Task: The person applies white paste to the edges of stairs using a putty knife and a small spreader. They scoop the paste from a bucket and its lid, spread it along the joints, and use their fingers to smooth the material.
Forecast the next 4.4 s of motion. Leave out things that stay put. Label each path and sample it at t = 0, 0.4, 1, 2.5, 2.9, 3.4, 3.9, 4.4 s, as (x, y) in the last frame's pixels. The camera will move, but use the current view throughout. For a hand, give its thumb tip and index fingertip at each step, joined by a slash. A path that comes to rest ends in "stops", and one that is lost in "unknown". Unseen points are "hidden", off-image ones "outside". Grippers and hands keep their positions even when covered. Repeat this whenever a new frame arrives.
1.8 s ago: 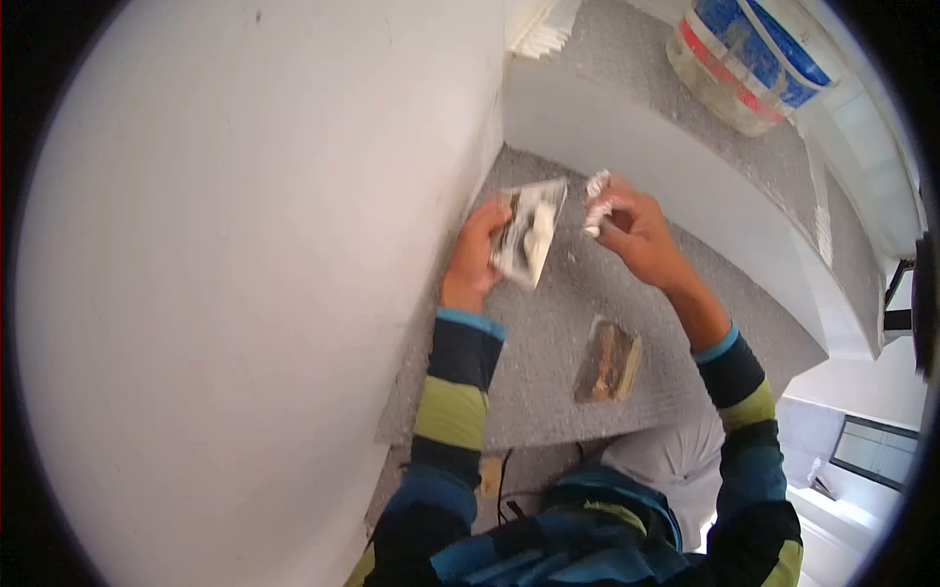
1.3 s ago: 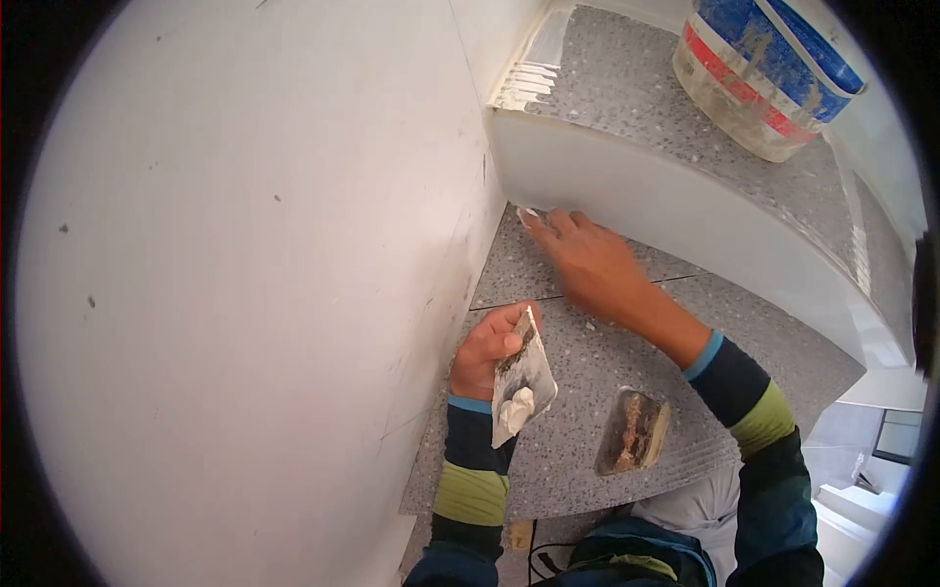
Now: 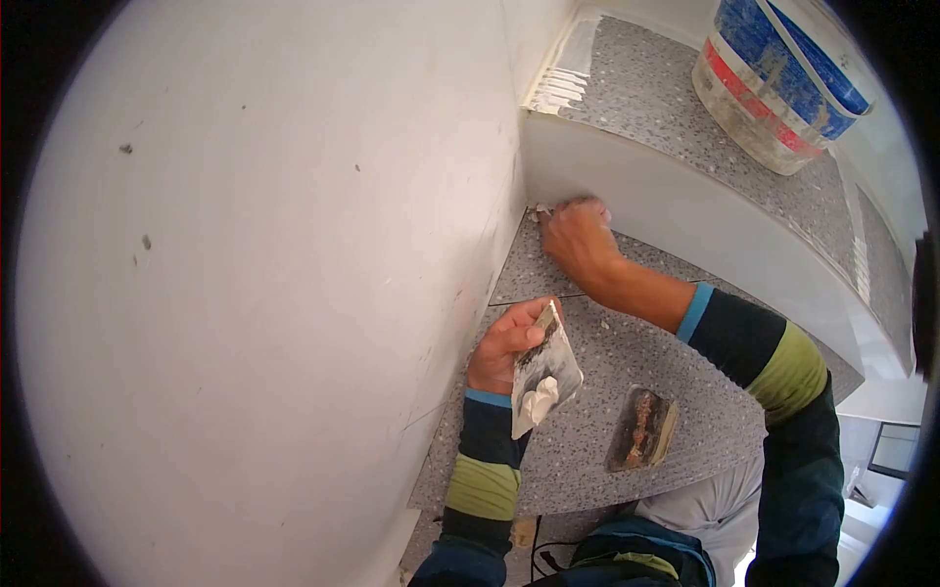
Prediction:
wide metal putty knife with white paste: (543, 370) (550, 322) (565, 299) (531, 313) (540, 310) (542, 297) (568, 300) (558, 323)
left hand: (540, 321)/(550, 322) (529, 289)/(555, 277) (533, 278)/(551, 260) (509, 283)/(526, 290) (516, 279)/(533, 282) (515, 277)/(536, 264) (553, 284)/(564, 259) (535, 320)/(515, 298)
right hand: (577, 239)/(580, 232) (634, 263)/(604, 218) (659, 321)/(635, 283) (732, 534)/(738, 519) (732, 527)/(739, 511) (732, 523)/(738, 507) (754, 511)/(759, 494) (816, 510)/(824, 492)

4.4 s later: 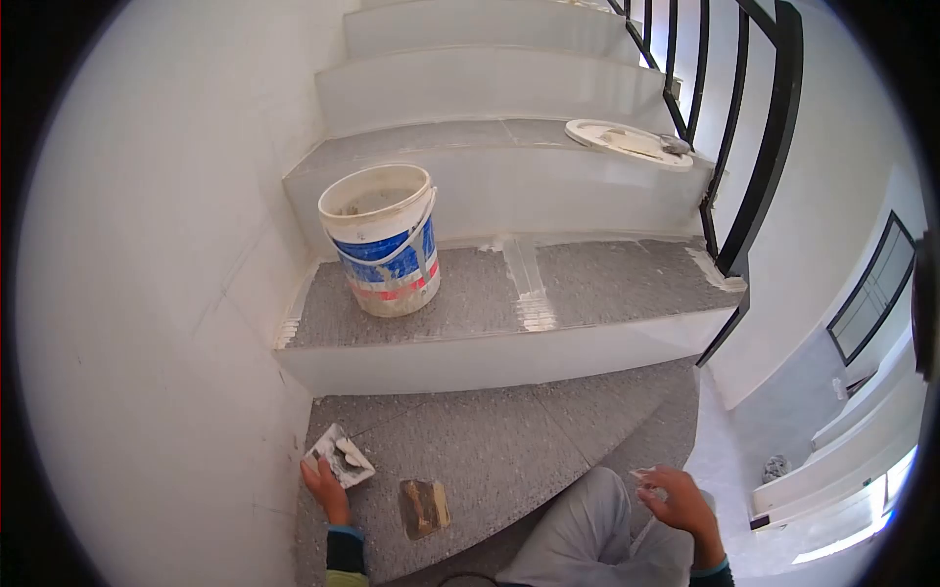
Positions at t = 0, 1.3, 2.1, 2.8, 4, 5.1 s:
wide metal putty knife with white paste: (339, 458) (347, 475) (338, 471) (319, 539) outside outside
white bucket with blue and red label: (383, 242) (383, 242) (383, 242) (383, 242) (375, 225) (349, 81)
left hand: (319, 457)/(313, 450) (327, 472)/(322, 477) (316, 467)/(318, 474) (290, 555)/(293, 551) outside outside
right hand: (643, 492)/(639, 474) (465, 248)/(468, 242) (450, 249)/(460, 239) (446, 247)/(455, 240) (390, 210)/(394, 185) (334, 29)/(350, 17)

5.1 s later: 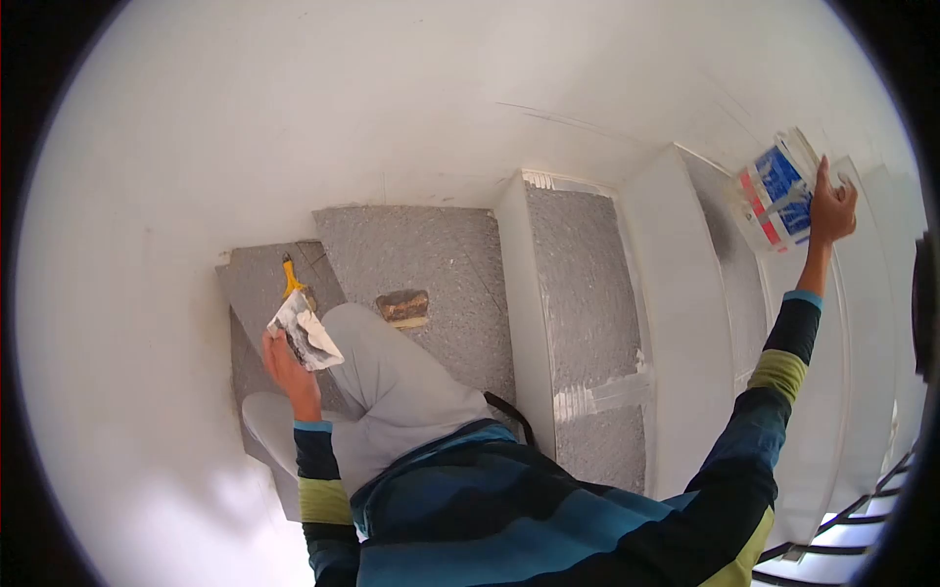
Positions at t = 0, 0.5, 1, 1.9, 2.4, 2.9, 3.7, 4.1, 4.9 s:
wide metal putty knife with white paste: (305, 332) (377, 282) (424, 254) (393, 279) (379, 296) (381, 300) stops
white bucket with blue and red label: (778, 192) (775, 218) (725, 196) stops
left hand: (285, 333)/(286, 329) (351, 284)/(350, 270) (392, 237)/(399, 239) (363, 274)/(364, 266) (353, 281)/(361, 275) (353, 287)/(358, 278) (354, 293)/(357, 283) (356, 291)/(359, 281) (366, 302)/(361, 283)
right hand: (820, 159)/(838, 173) (809, 200)/(819, 215) (602, 224)/(597, 199) (530, 194)/(506, 171) (544, 177)/(512, 169) (537, 177)/(513, 165) (540, 184)/(513, 171) (544, 176)/(515, 164) (552, 220)/(525, 210)

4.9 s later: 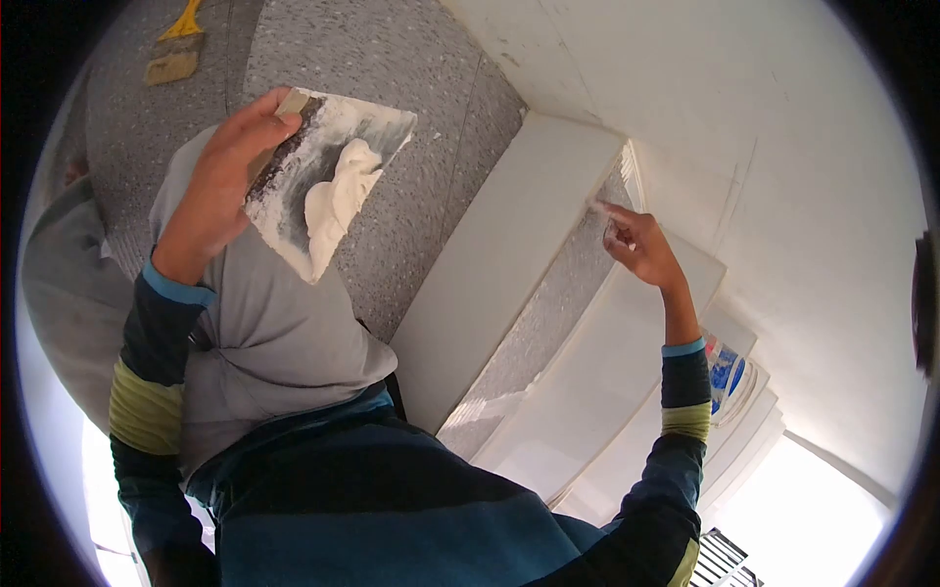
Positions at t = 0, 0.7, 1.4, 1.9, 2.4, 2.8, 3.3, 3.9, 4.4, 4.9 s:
wide metal putty knife with white paste: (326, 176) (324, 176) (334, 178) (408, 304) (372, 276) (361, 259) stops
left hand: (284, 156)/(296, 108) (290, 175)/(296, 111) (280, 129)/(301, 103) (378, 253)/(383, 261) (331, 243)/(347, 244) (319, 227)/(342, 202) (324, 225)/(343, 199) (323, 225)/(341, 194) (332, 276)/(331, 205) (311, 222)/(328, 193)
right hand: (613, 239)/(597, 192) (633, 202)/(627, 151) (592, 287)/(573, 251) (482, 372)/(476, 320) (509, 385)/(488, 346) (597, 261)/(591, 205) (611, 246)/(597, 197) (598, 266)/(576, 213) (603, 258)/(588, 205) (573, 318)/(549, 272)

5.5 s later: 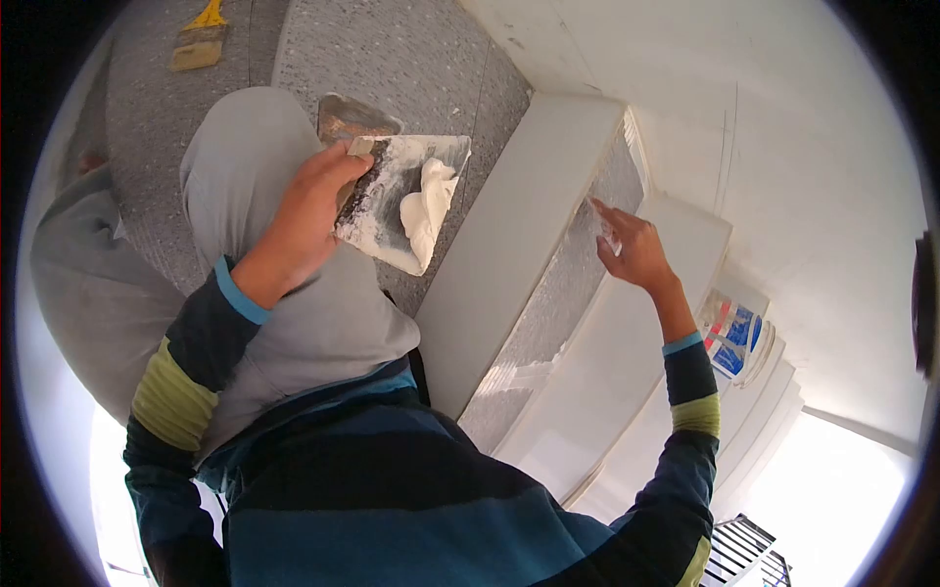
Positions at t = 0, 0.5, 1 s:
wide metal putty knife with white paste: (401, 198) (402, 198) (433, 244)
left hand: (362, 203)/(365, 152) (376, 173)/(386, 146) (399, 202)/(412, 202)
right hand: (608, 240)/(593, 193) (580, 289)/(555, 254) (501, 320)/(477, 251)

